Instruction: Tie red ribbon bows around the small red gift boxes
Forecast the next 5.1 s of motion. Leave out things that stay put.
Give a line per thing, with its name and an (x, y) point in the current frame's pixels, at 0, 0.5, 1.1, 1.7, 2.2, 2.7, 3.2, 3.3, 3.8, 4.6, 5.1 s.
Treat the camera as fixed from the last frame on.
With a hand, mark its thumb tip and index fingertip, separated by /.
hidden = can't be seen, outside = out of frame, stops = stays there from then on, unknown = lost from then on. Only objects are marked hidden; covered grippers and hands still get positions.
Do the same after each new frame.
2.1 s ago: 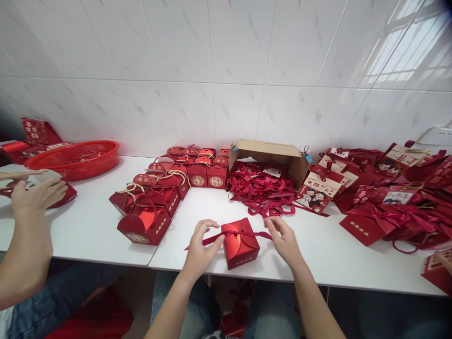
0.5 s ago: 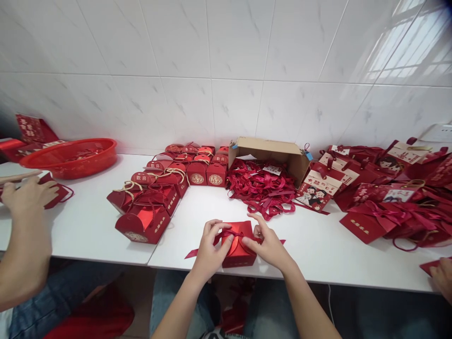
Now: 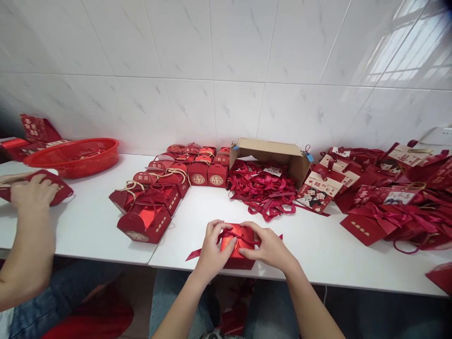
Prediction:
red satin ribbon: (237, 235) (237, 237) (240, 238) (243, 235) (255, 231) (256, 227) (253, 228) (253, 230) (250, 234) (246, 232) (245, 230)
left hand: (232, 238)/(232, 229) (230, 234)/(224, 230) (220, 228)/(212, 242) (227, 226)/(226, 225) (250, 236)/(250, 237) (253, 233)/(254, 231) (247, 232)/(249, 231) (247, 231)/(249, 229) (249, 229)/(252, 231) (229, 232)/(222, 245) (245, 224)/(248, 230)
right hand: (243, 251)/(241, 228) (248, 237)/(247, 224) (258, 231)/(259, 235) (264, 239)/(258, 238) (272, 236)/(265, 234) (268, 234)/(267, 227) (261, 235)/(260, 239) (257, 239)/(257, 241) (247, 238)/(243, 236) (247, 232)/(244, 235) (242, 235)/(236, 235)

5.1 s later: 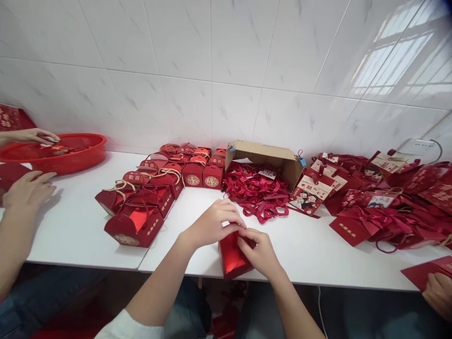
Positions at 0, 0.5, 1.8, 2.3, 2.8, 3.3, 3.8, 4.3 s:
red satin ribbon: (242, 233) (239, 230) (240, 233) (238, 242) (238, 245) (233, 247) stops
left hand: (243, 226)/(246, 232) (237, 229)/(236, 231) (233, 240)/(236, 236) (231, 244)/(235, 246) (231, 243)/(238, 245) (227, 238)/(232, 242) (227, 246)/(231, 244) (231, 248)/(229, 248)
right hand: (239, 238)/(233, 237) (241, 235)/(238, 244) (239, 239)/(232, 244) (247, 240)/(246, 233) (244, 236)/(239, 223) (248, 250)/(229, 255) (247, 253)/(228, 257) (245, 253)/(227, 257)

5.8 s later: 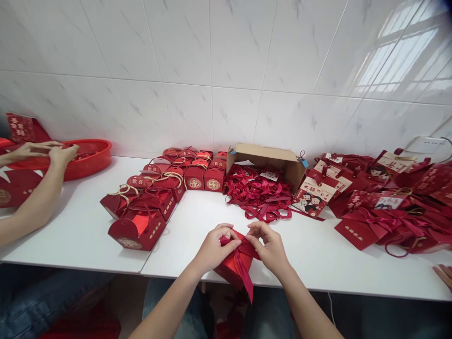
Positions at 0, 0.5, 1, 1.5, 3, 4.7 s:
small red gift box: (235, 261) (236, 261) (237, 260) (236, 260) (333, 222) (333, 222)
red satin ribbon: (238, 249) (239, 247) (241, 246) (239, 246) (336, 211) (336, 211)
red gift box with red cord: (137, 229) (137, 229) (137, 229) (137, 229) (137, 229) (207, 229)
left hand: (238, 241)/(228, 247) (237, 245)/(222, 247) (241, 247)/(222, 248) (238, 240)/(221, 248) (216, 243)/(217, 240) (214, 247)/(183, 226)
right hand: (248, 236)/(248, 229) (251, 232)/(262, 236) (255, 233)/(270, 238) (256, 232)/(270, 237) (293, 250)/(307, 239) (285, 247)/(282, 238)

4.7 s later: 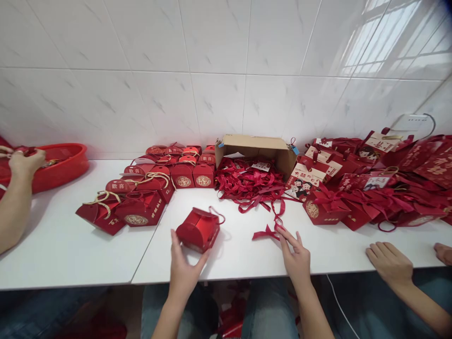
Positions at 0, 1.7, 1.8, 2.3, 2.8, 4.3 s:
red gift box with red cord: (198, 230) (211, 220) stops
red gift box with gold cord: (101, 215) (101, 215) (101, 215) (101, 215) (101, 215) (105, 223)
red satin ribbon: (268, 234) (166, 301) (165, 304) (230, 295) (237, 326) (286, 268)
red satin ribbon: (278, 209) (271, 236) stops
left hand: (207, 248)/(172, 230) (225, 278)/(222, 287) (224, 284)/(221, 293) (221, 306)/(218, 317) outside (128, 215)/(118, 206)
right hand: (280, 239)/(277, 230) (232, 279)/(226, 269) (227, 282)/(220, 272) (226, 299)/(223, 294) (261, 285)/(259, 280) (282, 247)/(284, 245)

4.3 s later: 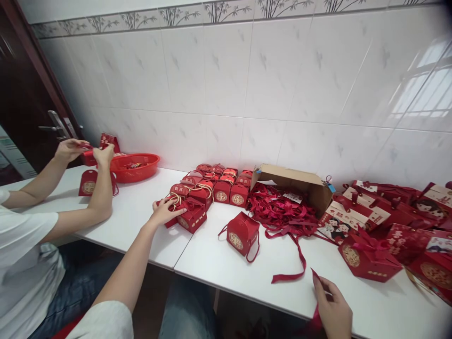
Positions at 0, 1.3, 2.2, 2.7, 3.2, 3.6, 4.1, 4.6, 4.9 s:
red gift box with red cord: (191, 215) (218, 219) (243, 214) (243, 208) (231, 204) (233, 202) (233, 204) (236, 202) (238, 204)
red gift box with gold cord: (169, 211) (194, 215) (220, 209) (213, 199) stops
red satin ribbon: (318, 306) (314, 300) (312, 293) (311, 285) (311, 279) (313, 277) (315, 289) (314, 316) (313, 304)
left hand: (184, 209)/(177, 201) (200, 220)/(191, 202) (236, 225)/(237, 208) (242, 227)/(248, 205) (241, 211)/(239, 199) (242, 212)/(235, 197) (243, 214)/(239, 202) (242, 214)/(235, 200) (246, 217)/(237, 200)
right hand: (313, 279)/(316, 281) (311, 279)/(313, 279) (310, 278)/(310, 279) (309, 276)/(307, 278) (308, 274)/(306, 277) (310, 273)/(312, 277) (315, 288)/(313, 282) (316, 267)/(313, 264) (314, 253)/(317, 246)

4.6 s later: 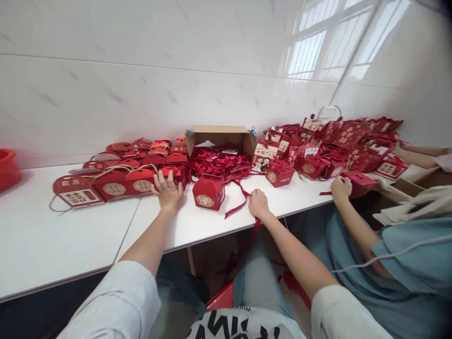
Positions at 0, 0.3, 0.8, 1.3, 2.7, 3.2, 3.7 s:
red satin ribbon: (255, 228) (255, 222) (255, 223) (256, 216) hidden (260, 212) hidden
left hand: (182, 184)/(170, 172) (187, 185)/(171, 171) (187, 187)/(161, 175) (186, 189)/(155, 180) (180, 190)/(148, 186) (179, 192)/(150, 190) (181, 193)/(152, 190)
right hand: (251, 197)/(250, 196) (249, 189)/(250, 184) (248, 183)/(252, 177) (250, 182)/(254, 175) unknown

